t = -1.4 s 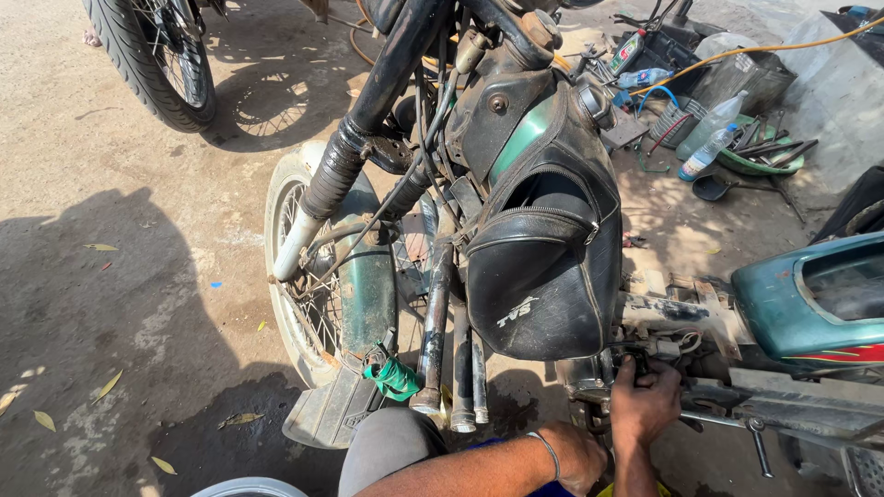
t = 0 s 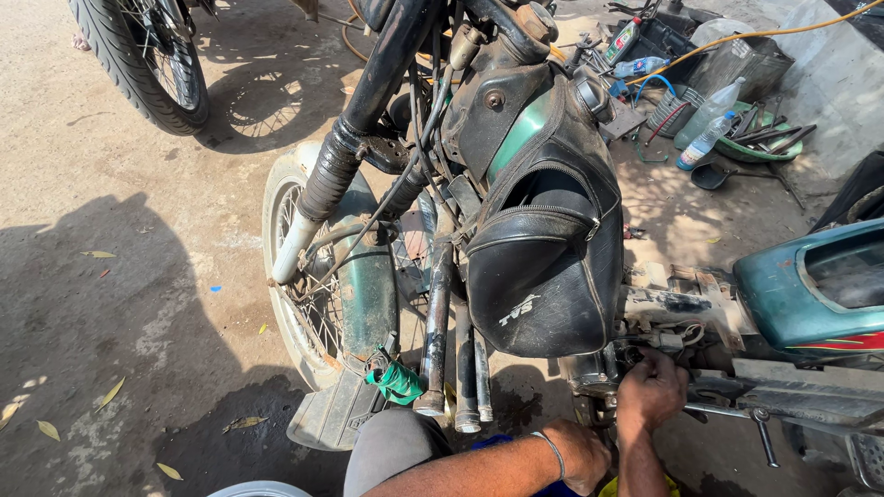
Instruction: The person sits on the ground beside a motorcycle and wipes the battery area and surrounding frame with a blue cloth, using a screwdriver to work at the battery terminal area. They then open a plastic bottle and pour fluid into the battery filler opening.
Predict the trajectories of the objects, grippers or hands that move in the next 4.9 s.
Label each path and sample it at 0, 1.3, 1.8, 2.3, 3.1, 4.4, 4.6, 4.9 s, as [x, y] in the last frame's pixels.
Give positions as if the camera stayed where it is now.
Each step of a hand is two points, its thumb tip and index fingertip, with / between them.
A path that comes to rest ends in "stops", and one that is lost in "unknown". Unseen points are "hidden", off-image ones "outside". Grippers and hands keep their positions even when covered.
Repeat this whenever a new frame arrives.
left hand: [577, 487]/[585, 474] [610, 455]/[609, 443] [623, 427]/[620, 422] [617, 449]/[614, 449] [573, 491]/[585, 488] [622, 403]/[626, 358] [621, 405]/[621, 360] [605, 381]/[616, 369]

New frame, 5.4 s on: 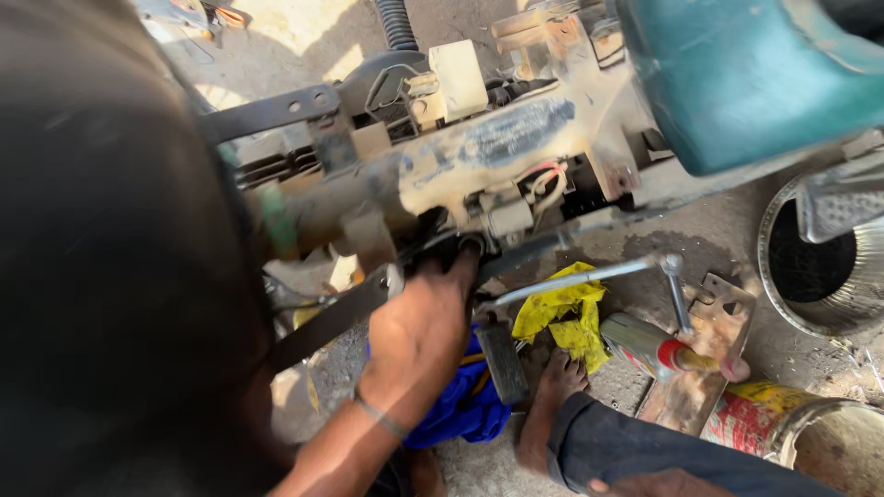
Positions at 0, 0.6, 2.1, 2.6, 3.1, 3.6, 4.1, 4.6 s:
left hand: [447, 299]/[471, 254] [469, 330]/[482, 280] [473, 285]/[470, 257] [477, 271]/[471, 227] [445, 271]/[460, 221] [441, 251]/[462, 201] [435, 260]/[440, 204] [417, 324]/[418, 318]
right hand: outside/[585, 453] [531, 446]/[529, 411] [652, 465]/[655, 407] [681, 417]/[698, 367] [674, 413]/[693, 357] [678, 415]/[698, 357] [675, 414]/[694, 355] [680, 430]/[695, 365]

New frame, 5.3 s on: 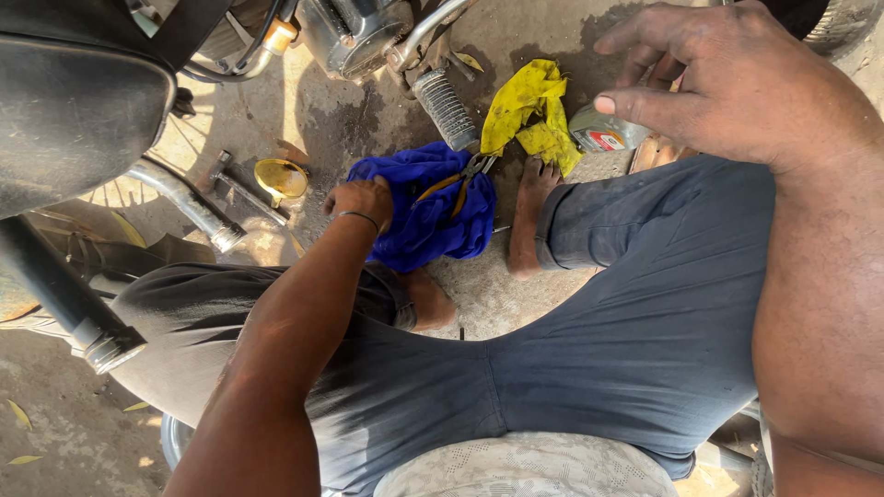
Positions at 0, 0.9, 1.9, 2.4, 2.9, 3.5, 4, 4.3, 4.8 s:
blue cloth: [425, 207] [425, 207] [436, 228] [474, 231] [477, 165] [463, 197] [474, 172] [447, 147] [424, 103]
left hand: [380, 219]/[373, 190] [420, 176]/[417, 175] [444, 207]/[435, 197] [473, 147]/[456, 145] [445, 127]/[427, 99] [465, 108]/[446, 106] [528, 203]/[533, 161] [516, 181]/[506, 116] [511, 176]/[495, 157]
right hand: [607, 102]/[622, 45] [553, 132]/[562, 69] [535, 115]/[537, 61] [517, 156]/[527, 144] [548, 91]/[545, 87] [524, 146]/[525, 133] [494, 71]/outside [457, 26]/outside [432, 53]/outside

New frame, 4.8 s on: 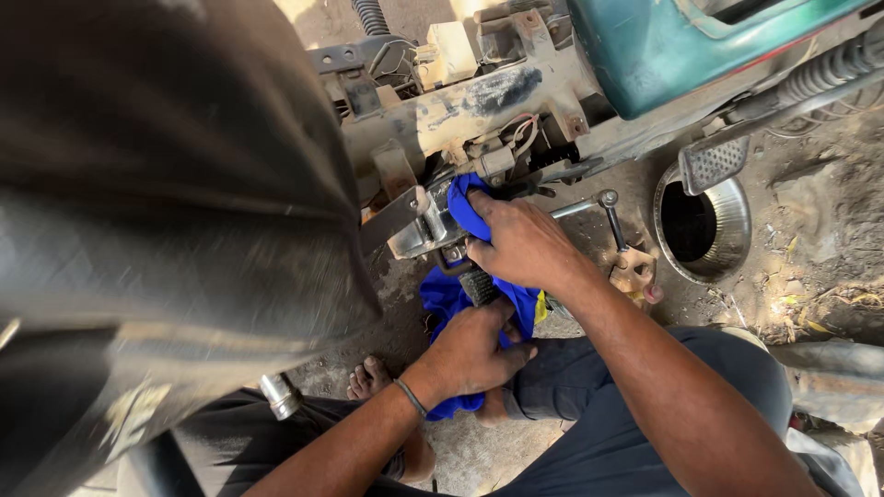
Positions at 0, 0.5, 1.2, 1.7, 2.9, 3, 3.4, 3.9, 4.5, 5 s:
blue cloth: [470, 290] [452, 288] [450, 284] [467, 292] [459, 305] [458, 308] [467, 310] [464, 306] [466, 312] [469, 312]
left hand: [527, 355]/[511, 333] [528, 373]/[516, 339] [519, 372]/[518, 342] [492, 385]/[507, 335] [483, 376]/[480, 361] [481, 381]/[479, 362] [475, 377]/[478, 359] [474, 357]/[477, 347] [469, 364]/[476, 349] [471, 365]/[476, 350]
right hand: [474, 248]/[477, 202] [480, 258]/[479, 220] [459, 274]/[465, 250] [455, 229]/[460, 201] [467, 228]/[471, 209] [466, 224]/[472, 207] [491, 212]/[487, 189] [459, 213]/[469, 188] [469, 260]/[465, 247] [476, 203]/[474, 185]

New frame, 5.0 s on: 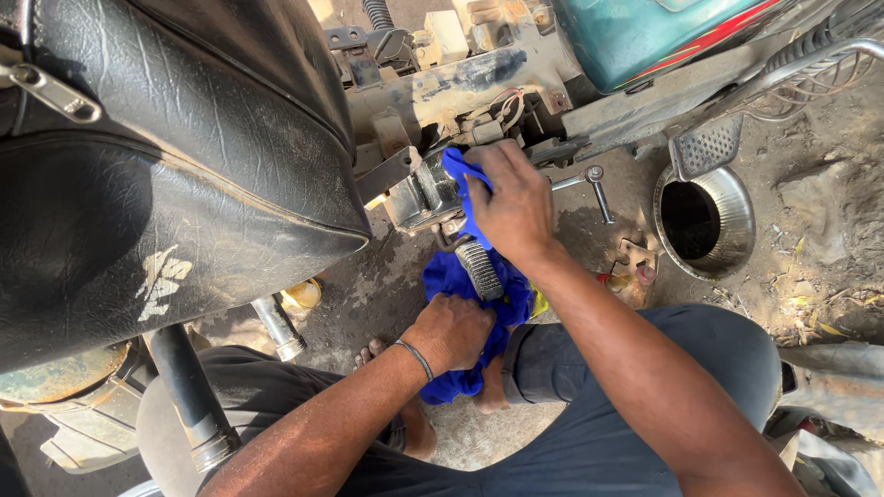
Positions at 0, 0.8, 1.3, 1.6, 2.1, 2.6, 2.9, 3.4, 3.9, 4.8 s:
blue cloth: [467, 290] [473, 303] [502, 279] [479, 315] [496, 274] [473, 299] [471, 289] [487, 292] [499, 282] [481, 269]
left hand: [470, 344]/[475, 331] [459, 342]/[464, 331] [523, 327]/[516, 300] [495, 289]/[494, 273] [491, 250]/[478, 239] [476, 266]/[468, 238] [473, 270]/[471, 238] [488, 290]/[486, 272] [494, 281]/[482, 269] [492, 288]/[492, 270]
right hand: [471, 180]/[469, 163] [441, 193]/[446, 177] [536, 212]/[528, 199] [524, 231]/[530, 190] [534, 177]/[527, 191] [454, 196]/[466, 167] [449, 195]/[460, 157] [474, 234]/[468, 208] [533, 179]/[548, 189] [455, 206]/[462, 162]

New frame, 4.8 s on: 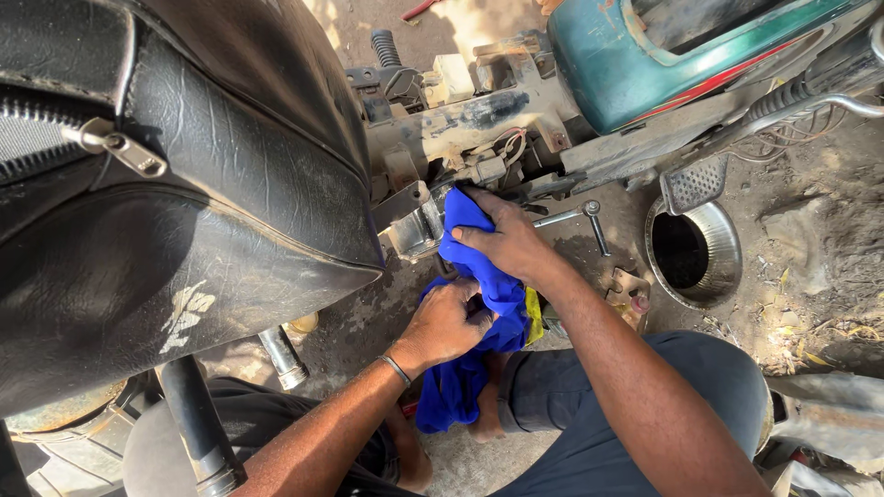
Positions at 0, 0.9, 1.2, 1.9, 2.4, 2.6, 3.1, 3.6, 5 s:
blue cloth: [481, 297] [484, 320] [483, 315] [477, 332] [498, 301] [502, 297] [490, 325] [482, 326] [481, 332]
left hand: [491, 316]/[491, 298] [498, 321]/[491, 303] [497, 321]/[489, 306] [486, 326]/[484, 307] [497, 320]/[491, 302] [502, 318]/[495, 302] [488, 316]/[486, 298] [476, 320]/[473, 301] [487, 327]/[487, 297]
right hand: [456, 235]/[463, 192] [478, 234]/[463, 198] [467, 218]/[475, 190] [469, 235]/[473, 188] [523, 216]/[519, 194] [514, 219]/[533, 197] [458, 234]/[460, 208] [457, 231]/[461, 218] [453, 237]/[458, 197]

